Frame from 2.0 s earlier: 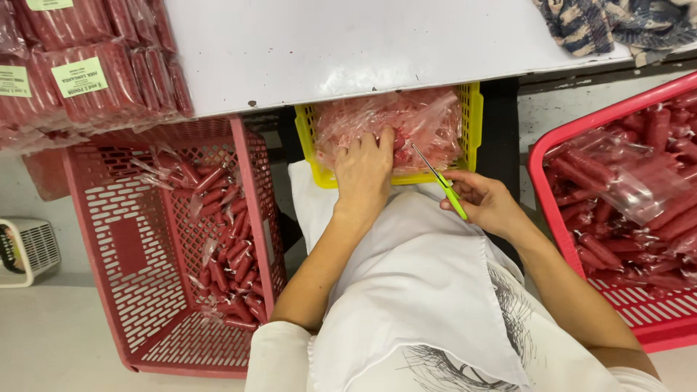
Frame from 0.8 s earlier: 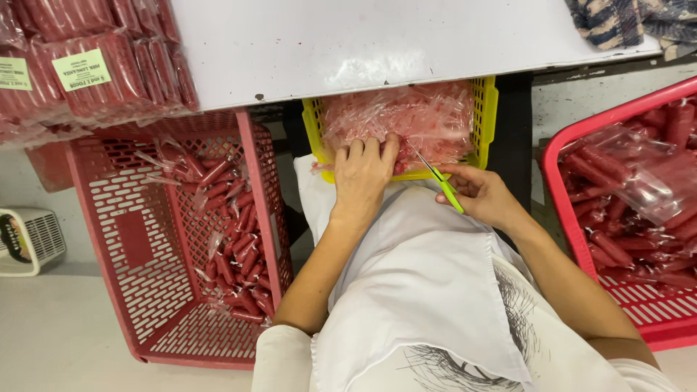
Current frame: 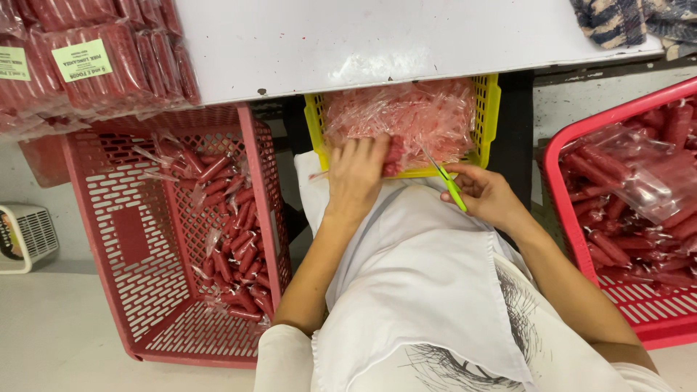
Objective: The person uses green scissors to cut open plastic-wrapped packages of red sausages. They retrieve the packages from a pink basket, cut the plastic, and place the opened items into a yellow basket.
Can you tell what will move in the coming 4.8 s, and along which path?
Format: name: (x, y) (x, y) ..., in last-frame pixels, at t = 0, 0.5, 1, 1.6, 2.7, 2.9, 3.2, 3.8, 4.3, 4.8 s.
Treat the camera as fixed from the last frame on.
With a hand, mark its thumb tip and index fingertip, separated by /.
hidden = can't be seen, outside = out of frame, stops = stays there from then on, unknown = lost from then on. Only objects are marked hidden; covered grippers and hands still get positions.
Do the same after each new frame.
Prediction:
green-handled scissors: (446, 180) (415, 173) (425, 170) (432, 172) (476, 197) (454, 163) (410, 163) (380, 169) (381, 164) (387, 155)
bunch of red sausages: (390, 156) (350, 132) (368, 137) (361, 137) hidden hidden hidden hidden hidden hidden
left hand: (377, 149)/(385, 134) (345, 118)/(352, 111) (367, 122)/(370, 117) (370, 121)/(355, 115) (564, 159)/(578, 146) (345, 116)/(343, 101) (179, 192)/(184, 198) (233, 164)/(225, 149) (228, 157)/(211, 151) (198, 155)/(174, 148)
right hand: (445, 199)/(444, 167) (417, 199)/(413, 165) (430, 192)/(419, 169) (438, 192)/(430, 173) (461, 191)/(460, 178) (451, 184)/(449, 165) (412, 184)/(411, 167) (382, 190)/(381, 169) (382, 186)/(382, 166) (388, 176)/(387, 155)

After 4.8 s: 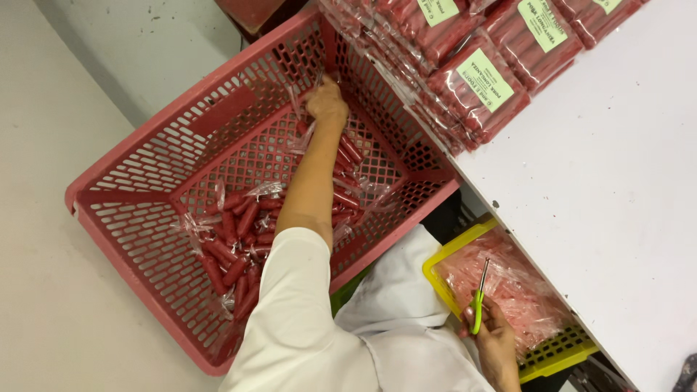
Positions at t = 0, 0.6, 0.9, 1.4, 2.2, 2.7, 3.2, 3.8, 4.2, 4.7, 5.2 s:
green-handled scissors: (480, 296) (473, 293) (482, 298) (487, 307) (510, 373) (515, 390) (500, 362) (491, 363) (492, 361) (503, 354) (505, 353)
bunch of red sausages: hidden (350, 145) (343, 144) (341, 151) (506, 320) (540, 358) (522, 342) (505, 335) (501, 329) (492, 316) (533, 277)
left hand: (330, 108)/(321, 80) (338, 149)/(359, 142) (332, 169)/(351, 149) (339, 175)/(343, 141) (511, 363)/(540, 317) (532, 386)/(552, 353) (513, 362)/(529, 336) (496, 356)/(515, 330) (493, 352)/(509, 326) (484, 335)/(499, 312) (556, 284)/(540, 258)
right hand: (468, 311)/(474, 293) (463, 308)/(468, 290) (470, 313)/(476, 296) (475, 321)/(480, 303) (494, 388)/(519, 366) outside/(517, 383) (486, 377)/(505, 357) (478, 381)/(494, 356) (479, 378)/(494, 354) (488, 371)/(504, 351) (483, 367)/(511, 346)

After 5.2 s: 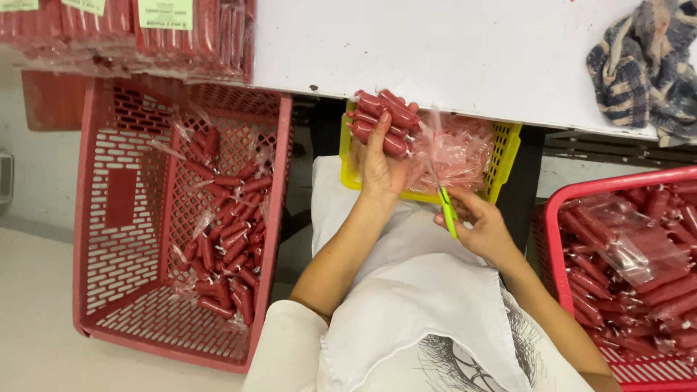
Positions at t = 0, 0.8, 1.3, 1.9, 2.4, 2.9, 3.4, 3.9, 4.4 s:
green-handled scissors: (443, 196) (452, 177) (444, 181) (444, 181) (433, 208) (437, 203) (460, 189) (436, 178) (432, 180)
bunch of red sausages: (382, 122) (392, 134) (395, 134) (393, 133) (386, 126) (389, 129) (389, 127) (405, 127) (399, 128)
left hand: (390, 112)/(383, 102) (409, 126)/(392, 114) (402, 123)/(392, 110) (402, 125)/(394, 110) (381, 116)/(386, 104) (384, 123)/(395, 104) (377, 116)/(398, 100) (392, 113)/(415, 103) (389, 115)/(408, 105)
right hand: (435, 222)/(443, 187) (454, 189)/(444, 183) (445, 193)/(434, 188) (445, 194)/(434, 179) (429, 231)/(432, 203) (433, 228)/(436, 201) (457, 209)/(464, 180) (440, 189)/(448, 166) (424, 202)/(429, 175)

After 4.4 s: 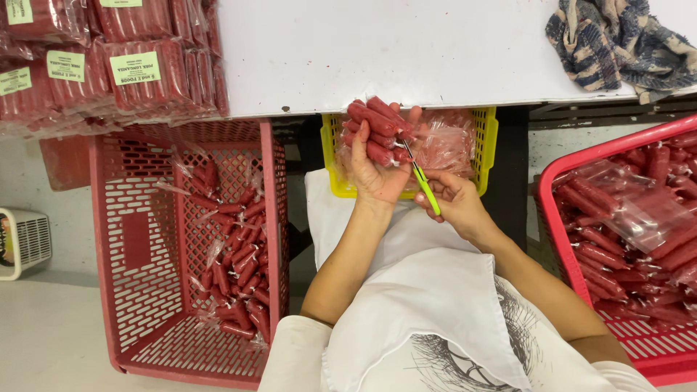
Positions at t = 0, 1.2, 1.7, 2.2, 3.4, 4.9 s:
green-handled scissors: (420, 176) outside (620, 135) (503, 48) (364, 25) (458, 191)
bunch of red sausages: (377, 132) outside hidden hidden hidden hidden
bunch of red sausages: hidden hidden hidden hidden (212, 179) (419, 163)
left hand: (364, 121)/(383, 108) outside (321, 121)/(334, 118) (232, 212)/(237, 204) (228, 170)/(206, 174) (419, 186)/(423, 151)
right hand: (416, 199)/(417, 172) outside unknown

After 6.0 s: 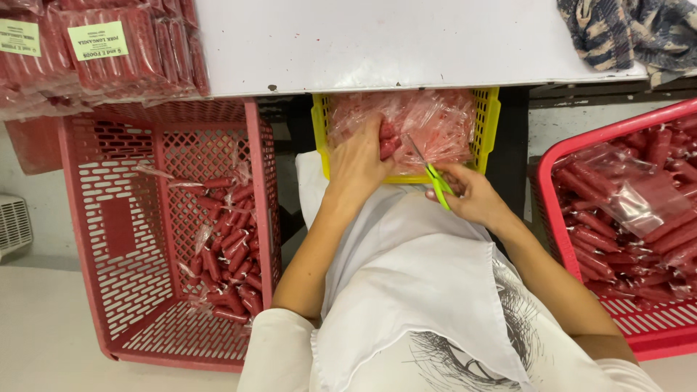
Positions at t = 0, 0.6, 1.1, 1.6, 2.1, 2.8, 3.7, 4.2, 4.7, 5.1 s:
green-handled scissors: (431, 173) (429, 179) (433, 182) (433, 178) (444, 185) (469, 185) (447, 164) (442, 178) (433, 176) (430, 178)
bunch of red sausages: (387, 140) (381, 153) (384, 157) (393, 165) (414, 141) (445, 134) (397, 133) (387, 126) (388, 125) (386, 120)
left hand: (392, 161)/(380, 115) (386, 172)/(386, 134) (388, 173)/(389, 140) (393, 184)/(401, 149) (420, 118)/(435, 126) (436, 99)/(456, 108) (394, 104)/(390, 114) (381, 102)/(384, 112) (381, 99)/(383, 108) (379, 97)/(374, 102)
right hand: (435, 197)/(436, 166) (431, 203)/(426, 173) (433, 205)/(429, 175) (432, 200)/(429, 171) (440, 200)/(444, 170) (455, 201)/(474, 175) (437, 186)/(452, 159) (446, 196)/(443, 168) (430, 195)/(435, 166) (423, 204)/(429, 172)

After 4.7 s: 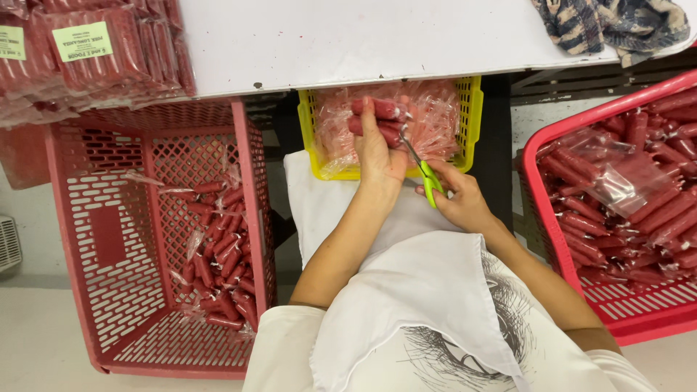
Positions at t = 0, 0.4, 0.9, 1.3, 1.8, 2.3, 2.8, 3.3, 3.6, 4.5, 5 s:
green-handled scissors: (425, 170) (422, 173) (435, 164) (414, 156) (451, 183) (539, 174) (405, 147) (438, 55) (444, 53) (422, 54) (442, 46)
bunch of red sausages: (378, 121) (375, 117) (406, 107) (562, 228) hidden hidden hidden hidden hidden hidden hidden
bunch of red sausages: hidden hidden hidden hidden hidden (195, 215) (195, 215) (195, 215) (192, 212) (178, 197) (207, 206)
left hand: (370, 96)/(372, 106) (368, 93)/(363, 100) (427, 88)/(394, 76) (587, 248)/(584, 217) (594, 217)/(616, 187) (474, 154)/(491, 123) (261, 163)/(343, 128) (302, 159)/(298, 118) (211, 217)/(211, 210) (201, 195)/(175, 192) (222, 212)/(220, 197)
right hand: (422, 190)/(426, 160) (417, 198)/(421, 167) (424, 183)/(433, 159) (405, 174)/(412, 155) (451, 190)/(449, 170) (515, 187)/(530, 171) (395, 176)/(390, 151) (426, 60)/(426, 71) (424, 36)/(427, 59) (404, 47)/(406, 44) (424, 32)/(425, 58)

